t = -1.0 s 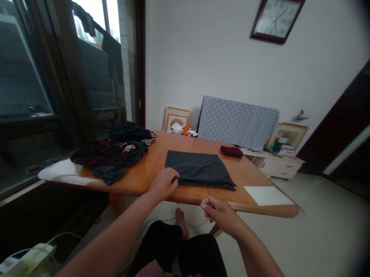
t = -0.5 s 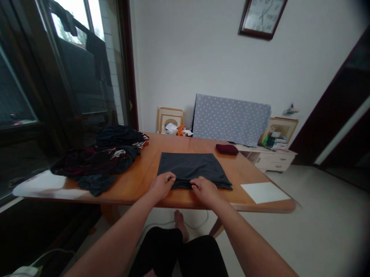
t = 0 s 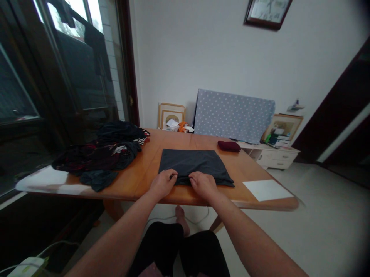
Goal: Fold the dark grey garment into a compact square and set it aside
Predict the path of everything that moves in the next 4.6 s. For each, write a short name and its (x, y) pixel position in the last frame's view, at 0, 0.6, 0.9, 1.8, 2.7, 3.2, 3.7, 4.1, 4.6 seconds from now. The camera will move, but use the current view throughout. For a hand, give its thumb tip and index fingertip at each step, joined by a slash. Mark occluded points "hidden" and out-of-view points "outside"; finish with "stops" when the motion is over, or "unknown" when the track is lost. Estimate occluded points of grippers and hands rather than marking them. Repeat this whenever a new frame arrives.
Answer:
left hand: (176, 176)/(178, 176) (175, 179)/(178, 179) (179, 178)/(177, 183) (175, 178)/(176, 179) (171, 176)/(170, 170) unknown
right hand: (192, 178)/(190, 178) (199, 179)/(197, 178) (201, 184)/(198, 182) (235, 182)/(233, 180) (226, 178)/(225, 178) (225, 178)/(224, 177) (217, 178)/(217, 177) (218, 178)/(217, 178) (203, 164)/(200, 165)

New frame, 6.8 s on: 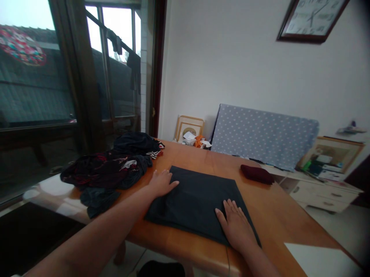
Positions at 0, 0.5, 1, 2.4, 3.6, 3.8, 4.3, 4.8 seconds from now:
left hand: (179, 183)/(174, 176) (183, 176)/(179, 170) (188, 175)/(184, 168) (226, 187)/(222, 178) (240, 192)/(235, 182) (241, 193)/(234, 182) (240, 193)/(237, 183) (207, 202)/(202, 189)

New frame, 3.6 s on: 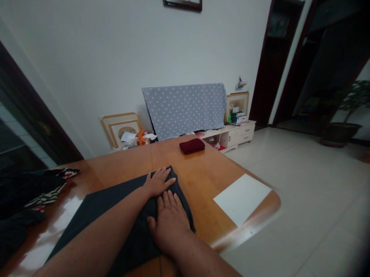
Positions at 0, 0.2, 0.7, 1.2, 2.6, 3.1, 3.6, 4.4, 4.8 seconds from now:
dark grey garment: (136, 218) (136, 218) (136, 218) (136, 218) (127, 220) (126, 225) (115, 236) (102, 245) (111, 237)
left hand: (175, 180)/(171, 170) (175, 180)/(171, 170) (175, 180)/(173, 170) (125, 228)/(126, 208) outside/(87, 249) outside outside outside outside

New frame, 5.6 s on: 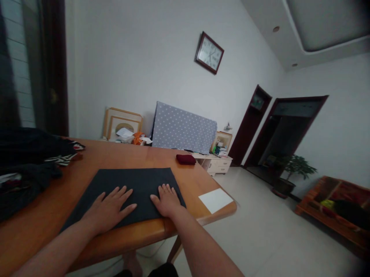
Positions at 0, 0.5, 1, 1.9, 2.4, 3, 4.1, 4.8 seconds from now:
dark grey garment: (134, 192) (134, 192) (134, 192) (134, 192) (134, 192) (134, 192) (137, 202) (139, 197)
right hand: (152, 196)/(159, 187) (157, 194)/(166, 186) (160, 197)/(169, 188) (160, 198)/(167, 190) (161, 195)/(169, 188) (160, 188)/(167, 182) unknown

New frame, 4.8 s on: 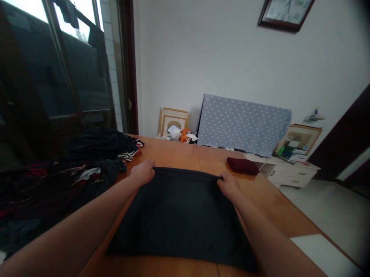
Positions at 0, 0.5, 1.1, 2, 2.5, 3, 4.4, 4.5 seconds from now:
dark grey garment: (185, 212) (187, 231) (185, 236) (187, 237) (188, 235) (193, 228) (186, 227) (186, 227)
left hand: (152, 171)/(153, 170) (125, 212)/(132, 206) (110, 254)/(118, 248) (116, 265)/(114, 263) (145, 216)/(146, 211) (177, 215)/(175, 210) (199, 224)/(198, 216) (199, 224)/(198, 216)
right hand: (221, 181)/(219, 180) (244, 224)/(239, 216) (257, 267)/(247, 250) (258, 268)/(247, 249) (266, 243)/(256, 230) (255, 221)/(249, 215) (221, 215)/(226, 201) (221, 216)/(227, 202)

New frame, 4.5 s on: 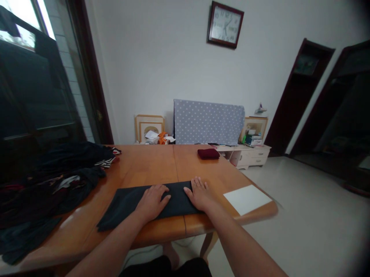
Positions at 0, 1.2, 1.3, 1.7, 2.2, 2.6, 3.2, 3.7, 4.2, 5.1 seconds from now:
left hand: (169, 196)/(169, 192) (138, 201)/(133, 191) (138, 200)/(133, 190) (139, 201)/(133, 190) (139, 200)/(133, 190) (139, 199)/(133, 190) (139, 200)/(132, 190) (157, 200)/(153, 189) (157, 202)/(152, 189) (159, 203)/(156, 190)
right hand: (185, 188)/(192, 180) (188, 193)/(191, 185) (188, 193)/(191, 185) (187, 193)/(192, 183) (185, 192)/(192, 182) (186, 191)/(193, 182) (179, 192)/(188, 184) (179, 192)/(188, 184) (175, 194)/(185, 185) (170, 204)/(178, 191)

